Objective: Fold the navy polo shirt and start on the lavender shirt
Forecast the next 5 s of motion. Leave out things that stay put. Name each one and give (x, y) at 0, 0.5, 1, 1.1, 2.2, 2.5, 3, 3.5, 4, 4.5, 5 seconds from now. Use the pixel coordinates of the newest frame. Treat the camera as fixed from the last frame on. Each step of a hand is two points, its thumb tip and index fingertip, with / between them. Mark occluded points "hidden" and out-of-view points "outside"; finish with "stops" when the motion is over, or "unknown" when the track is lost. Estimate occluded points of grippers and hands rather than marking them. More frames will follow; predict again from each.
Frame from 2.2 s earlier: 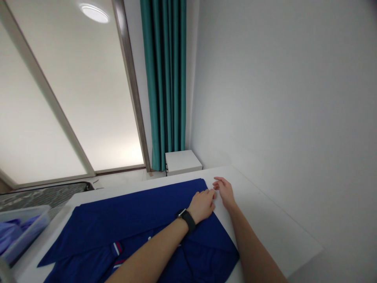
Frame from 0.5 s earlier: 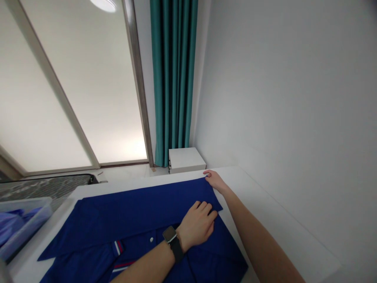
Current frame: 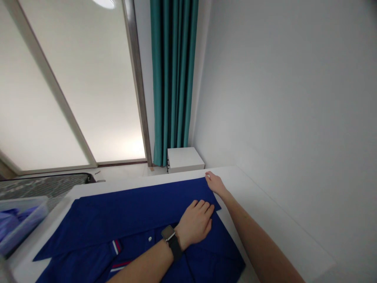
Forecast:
navy polo shirt: (144, 233) (144, 233) (144, 233) (147, 231) (154, 237) (155, 237) (154, 239) (156, 233) (159, 219) stops
left hand: (212, 220)/(216, 209) (211, 217)/(211, 212) (203, 211)/(203, 203) (197, 209)/(197, 197) (157, 206)/(159, 193) (136, 211)/(138, 196) unknown
right hand: (206, 176)/(204, 174) (205, 183)/(202, 175) (198, 190)/(197, 181) (198, 190)/(197, 181) (167, 204)/(170, 190) (166, 205)/(170, 190) (167, 204)/(170, 190) (176, 196)/(179, 185) (178, 186)/(179, 177) (180, 184)/(180, 175) unknown

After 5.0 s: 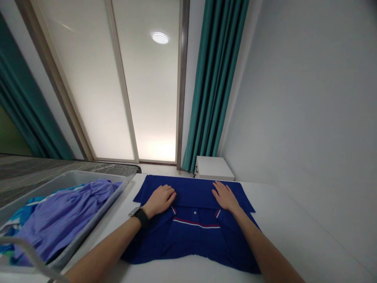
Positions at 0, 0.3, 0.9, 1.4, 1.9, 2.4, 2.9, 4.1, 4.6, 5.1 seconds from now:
navy polo shirt: (194, 215) (194, 216) (194, 220) (194, 224) (195, 228) (195, 228) (195, 230) stops
left hand: (176, 194)/(173, 198) (189, 220)/(186, 223) (189, 224)/(188, 234) (189, 239)/(194, 239) outside/(202, 253) outside/(198, 248) (176, 259)/(189, 237) (151, 264)/(153, 265) (142, 255)/(141, 262) (122, 253)/(126, 256)

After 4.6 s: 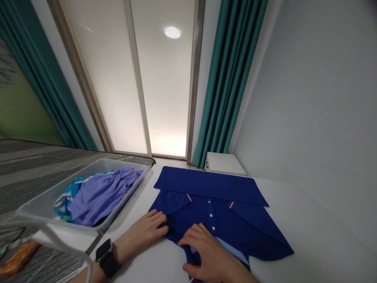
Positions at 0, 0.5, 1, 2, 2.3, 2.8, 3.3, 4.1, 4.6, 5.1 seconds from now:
left hand: (165, 228)/(165, 234) (149, 225)/(152, 228) (141, 228)/(149, 226) (148, 221)/(148, 217) (146, 222)/(148, 223) (143, 224)/(147, 226) (164, 204)/(167, 192) (156, 205)/(158, 194) (156, 206)/(157, 194) (155, 201)/(157, 193)
right hand: (185, 273)/(178, 248) (185, 277)/(169, 257) (185, 238)/(172, 239) (161, 266)/(153, 236) (160, 266)/(154, 233) (161, 262)/(154, 234) (176, 225)/(176, 207) unknown

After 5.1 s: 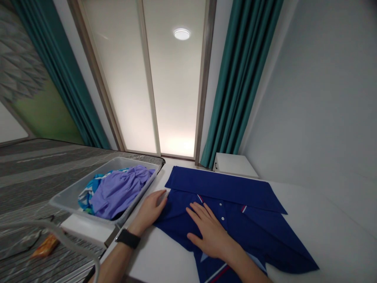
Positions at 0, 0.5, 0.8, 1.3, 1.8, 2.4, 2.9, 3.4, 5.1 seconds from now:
navy polo shirt: (223, 219) (222, 217) (221, 216) (222, 216) (216, 213) (218, 214) (217, 214) (223, 215) (217, 217)
left hand: (168, 199)/(169, 191) (187, 239)/(192, 212) (189, 231)/(193, 211) (237, 235)/(239, 226) outside/(267, 275) outside/(284, 277) (263, 274)/(279, 261) (204, 197)/(210, 195) unknown
right hand: (189, 236)/(185, 211) (195, 244)/(191, 211) (204, 231)/(198, 212) (244, 228)/(234, 214) (270, 231)/(262, 216) (266, 235)/(260, 216) (269, 228)/(261, 215) (246, 205)/(238, 196) (262, 185)/(258, 183)

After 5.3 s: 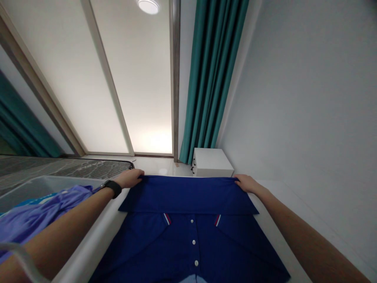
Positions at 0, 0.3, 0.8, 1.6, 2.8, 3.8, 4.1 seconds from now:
navy polo shirt: (192, 230) (192, 225) (191, 235) (190, 252) (191, 262) (191, 222) (190, 223)
left hand: (141, 179)/(143, 179) (139, 171)/(141, 171) (116, 182)/(119, 179) (85, 270)/(92, 263) (137, 272)/(148, 244) (154, 235)/(161, 220) (152, 243)/(157, 235)
right hand: (236, 182)/(233, 181) (238, 175)/(236, 175) (257, 187)/(254, 188) (283, 264)/(271, 253) (229, 266)/(222, 239) (219, 222)/(215, 209) (212, 242)/(205, 235)

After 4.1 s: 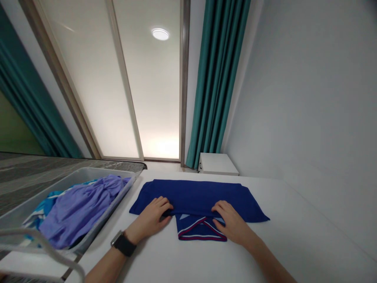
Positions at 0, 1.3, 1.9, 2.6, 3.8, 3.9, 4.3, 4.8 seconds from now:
navy polo shirt: (199, 203) (199, 203) (198, 203) (197, 203) (196, 187) (195, 191) stops
left hand: (170, 216)/(174, 211) (165, 204)/(169, 207) (169, 207)/(174, 204) (164, 184)/(169, 179) (153, 194)/(159, 190) (151, 201)/(157, 198) stops
right hand: (217, 219)/(212, 213) (217, 213)/(209, 210) (221, 210)/(215, 205) (230, 189)/(224, 182) (245, 198)/(238, 195) (246, 207)/(239, 204) (248, 209)/(239, 204) (208, 199)/(204, 197)

